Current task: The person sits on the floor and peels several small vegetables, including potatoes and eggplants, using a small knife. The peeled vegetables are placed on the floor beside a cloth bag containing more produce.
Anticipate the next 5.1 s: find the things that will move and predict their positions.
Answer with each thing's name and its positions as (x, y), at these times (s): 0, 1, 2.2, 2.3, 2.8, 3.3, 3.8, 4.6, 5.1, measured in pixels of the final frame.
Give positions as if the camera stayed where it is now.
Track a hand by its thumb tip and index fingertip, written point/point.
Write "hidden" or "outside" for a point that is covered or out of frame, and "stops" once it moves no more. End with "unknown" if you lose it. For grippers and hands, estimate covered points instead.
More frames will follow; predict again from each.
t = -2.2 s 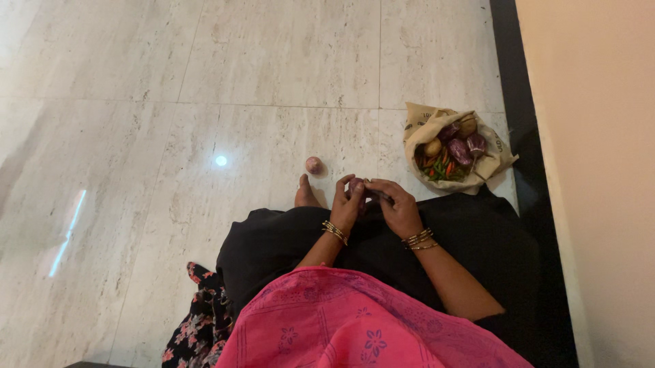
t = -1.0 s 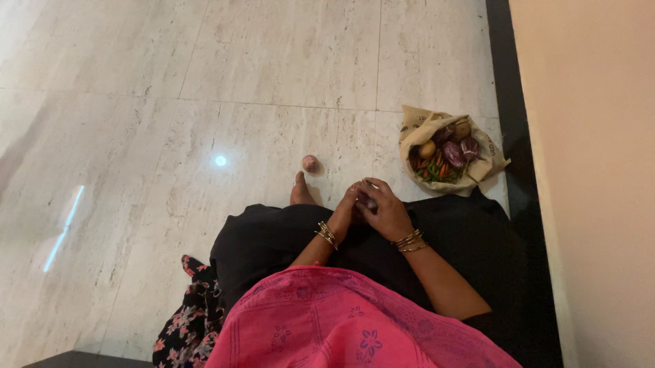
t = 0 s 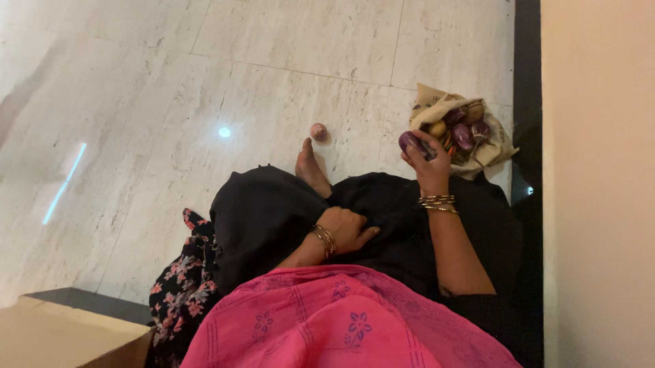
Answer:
small purple eggplant: (411, 143) (525, 176) (483, 130) (475, 128) (379, 105) (331, 127) (348, 135) (351, 132) (342, 135)
small dark-handled peeling knife: (425, 149) (571, 184) (517, 126) (509, 123) (396, 97) (338, 133) (354, 126) (363, 116) (360, 134)
left hand: (378, 231)/(357, 233) (390, 272)/(382, 242) (378, 220)/(357, 217) (371, 221)/(352, 219) (343, 142)/(338, 150) (325, 107)/(339, 120) (338, 116)/(351, 122) (340, 111)/(358, 121) (337, 110)/(343, 121)
right hand: (409, 147)/(414, 135) (527, 187)/(522, 156) (482, 147)/(483, 115) (474, 147)/(473, 115) (378, 115)/(372, 95) (343, 145)/(325, 123) (360, 131)/(345, 116) (363, 121)/(355, 108) (360, 135)/(349, 128)

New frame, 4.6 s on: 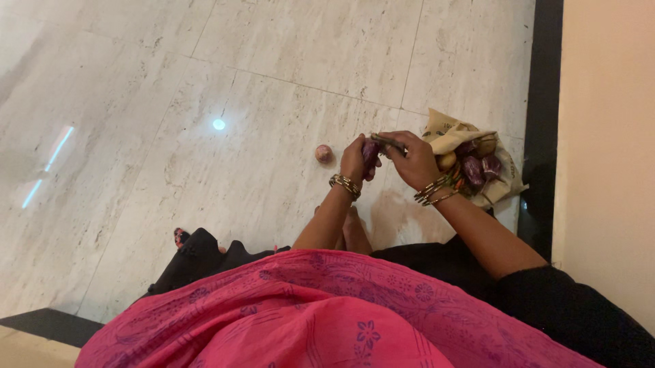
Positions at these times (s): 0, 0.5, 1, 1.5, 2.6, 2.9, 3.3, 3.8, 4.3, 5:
small purple eggplant: (369, 155) (361, 157) (371, 153) (376, 154) (375, 151) (383, 151) (381, 149) (378, 152) (371, 142) (279, 157)
small dark-handled peeling knife: (388, 142) (383, 159) (387, 156) (396, 143) (391, 150) (397, 143) (398, 142) (394, 147) (398, 143) hidden
left hand: (361, 135)/(377, 145) (358, 133)/(363, 144) (363, 137)/(374, 147) (367, 136)/(381, 147) (369, 129)/(373, 147) (375, 130)/(385, 145) (374, 132)/(384, 143) (374, 130)/(380, 144) (366, 126)/(365, 129) (286, 162)/(269, 153)
right hand: (388, 147)/(381, 135) (382, 160)/(373, 153) (385, 161)/(376, 148) (395, 148)/(385, 136) (391, 152)/(384, 141) (395, 147)/(387, 134) (395, 147)/(387, 132) (390, 150)/(383, 137) (393, 147)/(388, 137) (496, 152)/(490, 142)

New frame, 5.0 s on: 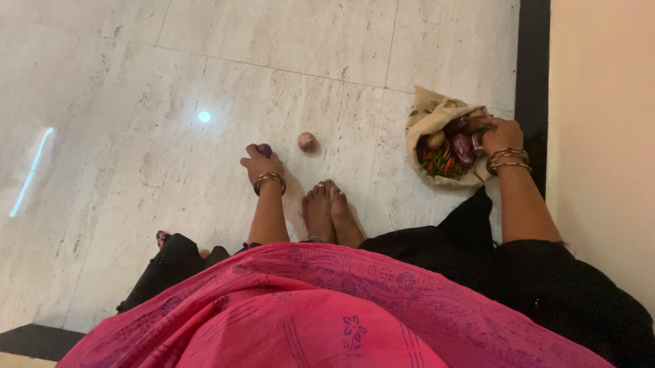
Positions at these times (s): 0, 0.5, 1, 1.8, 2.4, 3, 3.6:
small dark-handled peeling knife: hidden hidden hidden (391, 94) (365, 107) (396, 87) (388, 96)
purple eggplant with white streaks: (479, 143) (483, 140) (487, 141) (344, 93) (318, 109) (335, 117) (329, 111)
left hand: (274, 155)/(255, 147) (279, 152)/(258, 141) (284, 152)/(263, 146) (343, 96)/(360, 99) (322, 80)/(340, 85) (355, 87)/(374, 88) (345, 73)/(366, 81)
right hand: (490, 132)/(484, 121) (472, 159)/(489, 142) (491, 147)/(497, 136) (376, 100)/(380, 79) (357, 116)/(350, 96) (387, 87)/(384, 72) (385, 93)/(371, 81)

